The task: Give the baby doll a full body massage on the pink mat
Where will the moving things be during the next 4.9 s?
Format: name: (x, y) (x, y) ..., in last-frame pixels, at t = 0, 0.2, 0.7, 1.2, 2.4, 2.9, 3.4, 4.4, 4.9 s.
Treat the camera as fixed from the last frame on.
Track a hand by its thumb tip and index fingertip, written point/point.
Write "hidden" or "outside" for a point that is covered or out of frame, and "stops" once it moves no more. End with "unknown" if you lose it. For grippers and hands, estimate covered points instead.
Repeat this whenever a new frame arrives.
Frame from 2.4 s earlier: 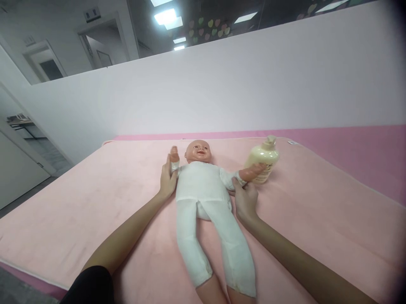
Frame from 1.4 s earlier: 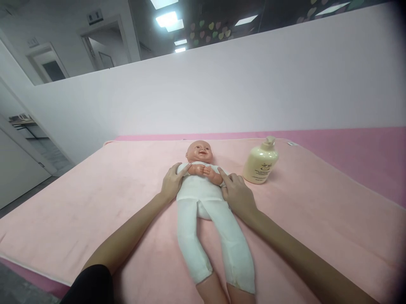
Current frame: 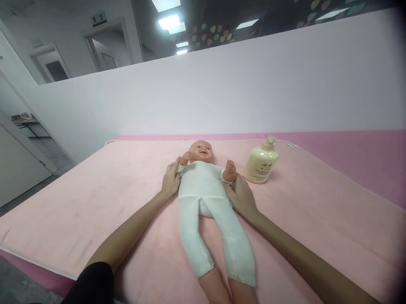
left hand: (178, 173)/(178, 157) (175, 170)/(168, 155) unknown
right hand: (226, 181)/(227, 175) (226, 180)/(229, 176) (251, 177)/(256, 175) (232, 180)/(232, 173) (231, 179)/(235, 175) (235, 177)/(239, 174) (243, 174)/(244, 177) (226, 184)/(226, 172) (230, 179)/(234, 177)

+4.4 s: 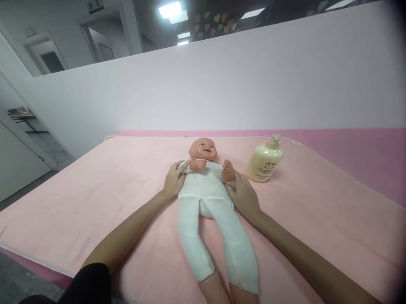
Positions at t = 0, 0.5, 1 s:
right hand: (228, 182)/(228, 170) (231, 177)/(236, 175) (236, 174)/(238, 177)

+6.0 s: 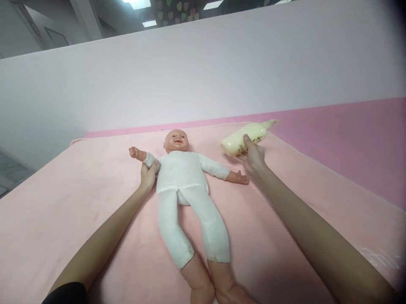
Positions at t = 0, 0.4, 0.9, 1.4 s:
pale yellow lotion pump bottle: (245, 139) (238, 141) (237, 144) (236, 143)
right hand: (244, 134)/(244, 138) (229, 147)/(244, 140) (228, 153)/(243, 140) (253, 126)/(261, 120)

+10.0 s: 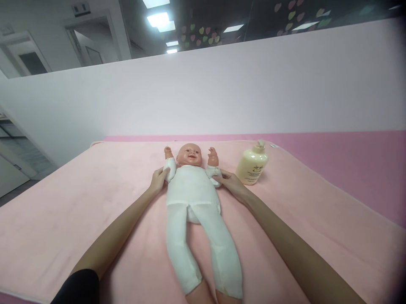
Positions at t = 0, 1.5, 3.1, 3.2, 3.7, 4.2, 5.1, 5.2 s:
left hand: (169, 169)/(169, 175) (171, 168)/(171, 177) (169, 180)/(170, 177) (170, 180)/(172, 178) (170, 169)/(171, 176) (171, 168)/(172, 175) (174, 178)/(174, 174) (173, 180)/(174, 174)
right hand: (213, 177)/(209, 172) (210, 170)/(211, 178) (220, 183)/(214, 179) (218, 183)/(214, 178) (213, 174)/(211, 178) (211, 172)/(210, 177) (213, 181)/(210, 178) (214, 183)/(211, 178)

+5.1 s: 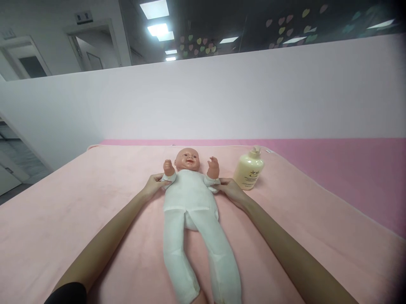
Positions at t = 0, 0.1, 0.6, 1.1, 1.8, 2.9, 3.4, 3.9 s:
left hand: (172, 183)/(172, 179) (170, 185)/(172, 178) (166, 186)/(170, 178) (168, 176)/(169, 178) stops

